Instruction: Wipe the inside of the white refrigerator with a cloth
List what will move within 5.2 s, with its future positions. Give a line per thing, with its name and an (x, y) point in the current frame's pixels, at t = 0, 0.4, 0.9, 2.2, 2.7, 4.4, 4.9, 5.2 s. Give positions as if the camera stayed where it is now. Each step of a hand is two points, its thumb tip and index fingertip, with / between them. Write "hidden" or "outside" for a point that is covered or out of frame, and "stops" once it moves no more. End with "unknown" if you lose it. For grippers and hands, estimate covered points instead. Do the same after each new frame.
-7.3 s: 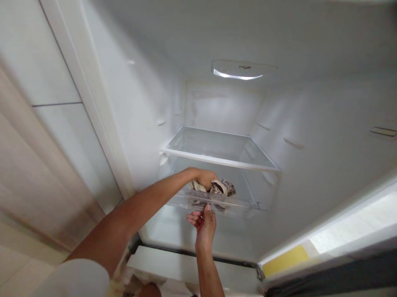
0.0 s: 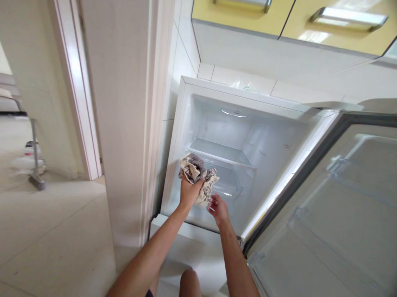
patterned grey and cream cloth: (199, 176) (197, 173) (205, 182) (206, 142) (194, 144) (232, 151) (224, 154) (214, 155)
left hand: (205, 178)/(198, 171) (202, 187)/(198, 179) (211, 216)/(210, 203) (181, 154)/(169, 140) (180, 152)/(171, 149) stops
right hand: (217, 192)/(214, 197) (220, 188)/(214, 179) unknown

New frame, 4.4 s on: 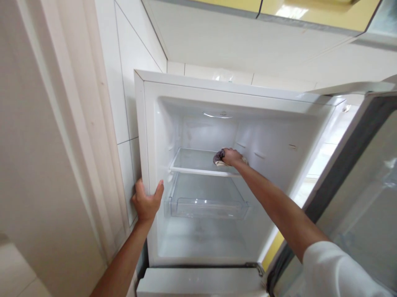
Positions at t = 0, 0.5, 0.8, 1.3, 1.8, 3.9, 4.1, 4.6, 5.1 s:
patterned grey and cream cloth: (225, 158) (217, 164) (206, 170) (177, 138) (180, 125) (199, 141) (188, 143) (181, 146) (180, 149)
right hand: (222, 157)/(223, 152) (219, 163)/(217, 156) (210, 165)/(205, 156) (184, 141)/(185, 119) (183, 122)/(182, 113) (198, 138)/(199, 134) (184, 143)/(186, 138) (183, 146)/(179, 140) (187, 153)/(179, 141)

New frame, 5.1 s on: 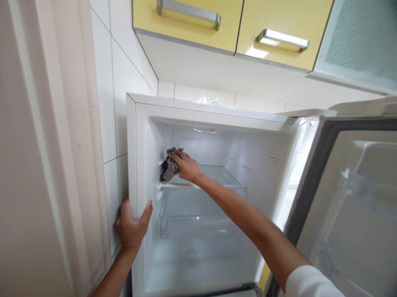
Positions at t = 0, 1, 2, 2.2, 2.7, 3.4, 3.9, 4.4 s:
patterned grey and cream cloth: (171, 164) (231, 163) (222, 140) (234, 142) (205, 147) (175, 138) (179, 145) (196, 158)
right hand: (178, 168)/(169, 156) (227, 158)/(224, 154) (228, 133)/(227, 134) (238, 144)/(248, 138) (210, 147)/(224, 136) (173, 139)/(180, 130) (173, 143)/(174, 137) (201, 151)/(202, 149)

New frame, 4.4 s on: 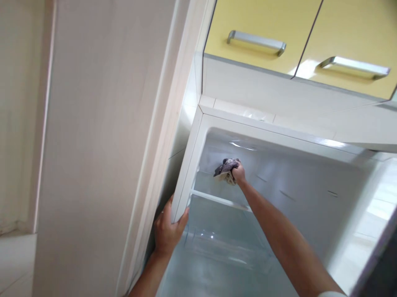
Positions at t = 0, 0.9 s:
patterned grey and cream cloth: (226, 171) (289, 244)
left hand: (185, 208)/(175, 197) (189, 230)/(174, 215)
right hand: (234, 165)/(234, 163) (309, 245)/(309, 221)

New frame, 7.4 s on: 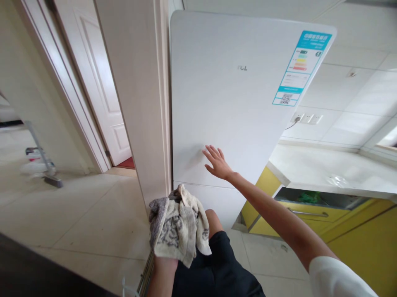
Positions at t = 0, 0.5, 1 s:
right hand: (207, 164)/(202, 151) (226, 185)/(213, 191) (249, 183)/(229, 173)

